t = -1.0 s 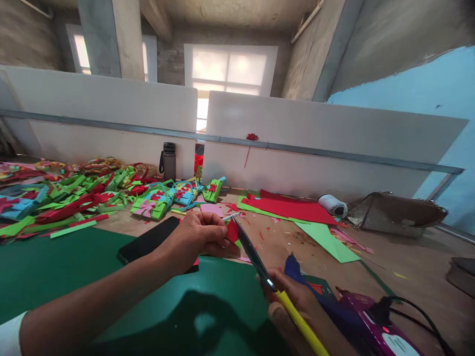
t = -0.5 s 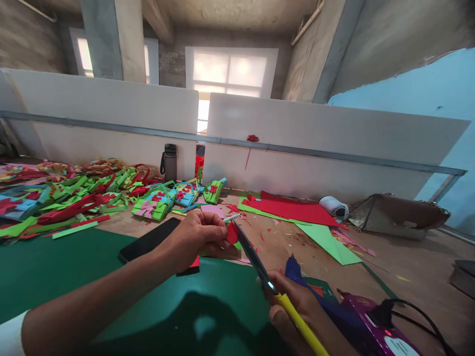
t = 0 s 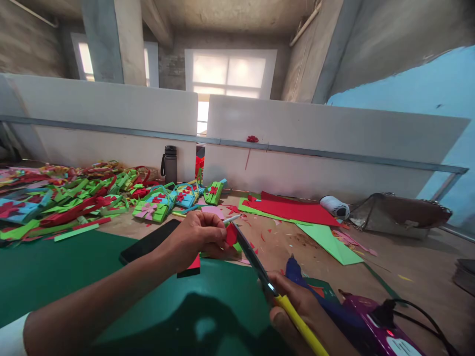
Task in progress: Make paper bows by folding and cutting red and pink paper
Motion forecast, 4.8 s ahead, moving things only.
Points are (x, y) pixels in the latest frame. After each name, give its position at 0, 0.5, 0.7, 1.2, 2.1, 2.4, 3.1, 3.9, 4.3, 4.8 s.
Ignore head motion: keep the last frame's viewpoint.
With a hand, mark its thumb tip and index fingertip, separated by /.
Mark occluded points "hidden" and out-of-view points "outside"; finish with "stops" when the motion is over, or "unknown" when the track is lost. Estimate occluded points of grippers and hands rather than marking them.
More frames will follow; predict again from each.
yellow-handled scissors: (273, 291) (273, 291) (273, 290) (280, 276) (259, 242) (257, 239) (259, 239) (285, 226) (269, 271) (267, 283)
small red paper bow piece: (231, 235) (232, 235) (232, 235) (231, 233) (241, 268) (239, 264) (244, 285) (230, 250) (225, 232) (228, 238)
left hand: (232, 237)/(224, 236) (233, 233)/(226, 235) (233, 234)/(226, 235) (233, 231)/(224, 232) (242, 267)/(234, 275) (239, 266)/(233, 272) (249, 279)/(239, 293) (234, 248)/(227, 258) (228, 231)/(223, 236) (233, 235)/(231, 243)
right hand: (270, 306)/(254, 293) (268, 310)/(253, 295) (267, 309)/(255, 296) (274, 283)/(263, 282) (257, 239)/(256, 232) (248, 242)/(250, 256) (256, 266)/(258, 275) (272, 229)/(272, 229) (278, 288)/(248, 273) (271, 309)/(244, 277)

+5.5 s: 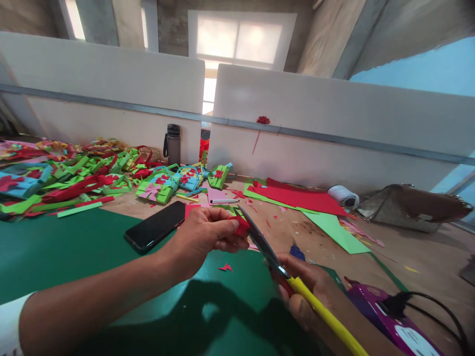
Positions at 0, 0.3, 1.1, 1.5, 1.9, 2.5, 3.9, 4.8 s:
yellow-handled scissors: (286, 277) (286, 276) (286, 277) (287, 278) (288, 278) (305, 285) (284, 270) (278, 305)
small red paper bow piece: (241, 226) (241, 226) (242, 227) (241, 227) (240, 227) (246, 232) (245, 238) (253, 256)
left hand: (247, 222)/(242, 229) (245, 223)/(241, 230) (246, 224)/(240, 229) (246, 225)/(240, 230) (247, 225)/(239, 230) (251, 227)/(242, 232) (249, 234)/(244, 245) (262, 263)/(251, 271)
right hand: (290, 301)/(259, 270) (290, 301)/(260, 272) (279, 299)/(257, 269) (279, 299)/(258, 271) (277, 298)/(257, 267) (298, 311)/(269, 267) (281, 283)/(271, 253) (253, 262)/(253, 277)

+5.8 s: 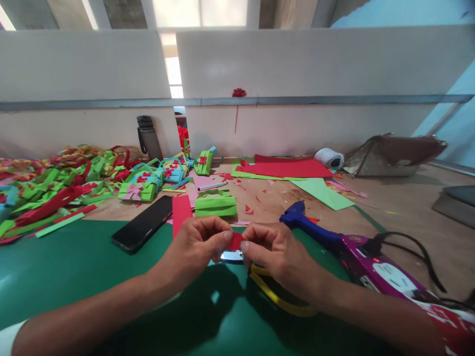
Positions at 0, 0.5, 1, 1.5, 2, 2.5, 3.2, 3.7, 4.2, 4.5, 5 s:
left hand: (238, 232)/(232, 245) (232, 222)/(242, 237) (240, 233)/(244, 237) (240, 234)/(244, 236) (238, 235)/(246, 235) (244, 243)/(247, 253) (239, 232)/(234, 256) (236, 234)/(241, 262) (231, 225)/(247, 258) (245, 241)/(238, 251) (247, 244)/(241, 251)
right hand: (241, 246)/(246, 261) (244, 243)/(248, 256) (242, 244)/(247, 260) (240, 248)/(247, 267) (239, 243)/(246, 251) (249, 238)/(254, 254) (246, 228)/(251, 253) (245, 235)/(250, 257) (249, 240)/(248, 251) (245, 244)/(244, 252) (244, 241)/(247, 254)

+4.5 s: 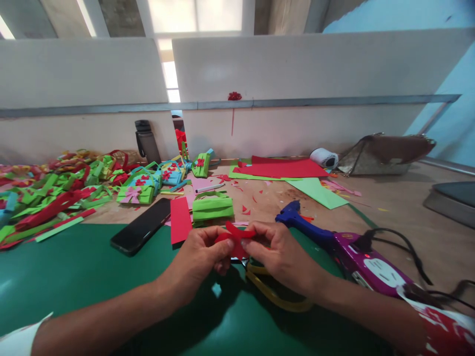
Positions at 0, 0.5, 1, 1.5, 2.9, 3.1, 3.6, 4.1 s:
yellow-handled scissors: (251, 270) (251, 270) (251, 270) (249, 264) hidden (302, 267) (293, 270) (294, 270)
small red paper bow piece: (237, 238) (237, 243) (235, 233) (223, 223) (196, 213) (201, 219) (207, 227) (209, 229)
left hand: (239, 240)/(234, 250) (242, 243)/(236, 250) (241, 236)/(239, 236) (228, 224)/(221, 229) (198, 211)/(193, 220) (202, 218)/(198, 226) (210, 226)/(211, 230) (209, 227)/(212, 225)
right hand: (240, 243)/(239, 251) (239, 240)/(242, 253) (239, 242)/(243, 253) (245, 255)/(247, 264) unknown

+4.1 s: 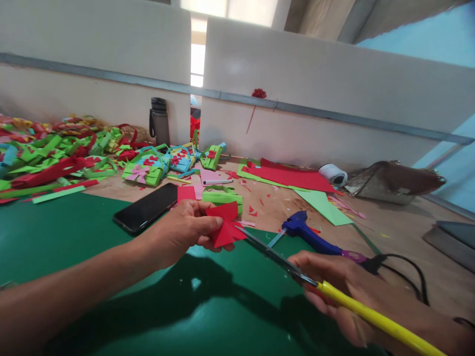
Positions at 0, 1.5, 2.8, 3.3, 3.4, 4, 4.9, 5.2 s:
yellow-handled scissors: (312, 283) (307, 281) (308, 284) (308, 284) (307, 284) (301, 282) (300, 271) (294, 269)
small red paper bow piece: (226, 224) (225, 227) (226, 229) (227, 233) (227, 234) (222, 244) (219, 209) (218, 209)
left hand: (228, 223)/(229, 221) (229, 225)/(226, 225) (232, 229)/(231, 230) (228, 230)/(224, 228) (227, 234)/(224, 232) (223, 245)/(218, 248) (226, 215)/(215, 216) (220, 213)/(217, 211)
right hand: (298, 304)/(289, 287) (310, 328)/(288, 286) (314, 331)/(290, 290) (309, 325)/(291, 288) (314, 328)/(298, 294) (308, 325)/(302, 295) (317, 303)/(279, 277) (282, 292)/(266, 270)

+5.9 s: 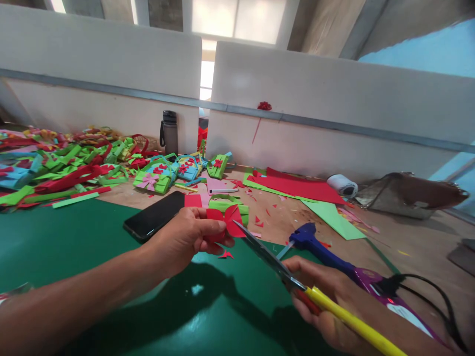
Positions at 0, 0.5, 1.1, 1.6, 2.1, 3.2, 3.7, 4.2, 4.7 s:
right hand: (282, 313)/(274, 286) (289, 321)/(278, 286) (290, 324)/(279, 288) (297, 332)/(283, 298) (292, 329)/(278, 291) (292, 338)/(285, 295) (297, 339)/(282, 290) (299, 340)/(284, 290) (290, 329)/(279, 286)

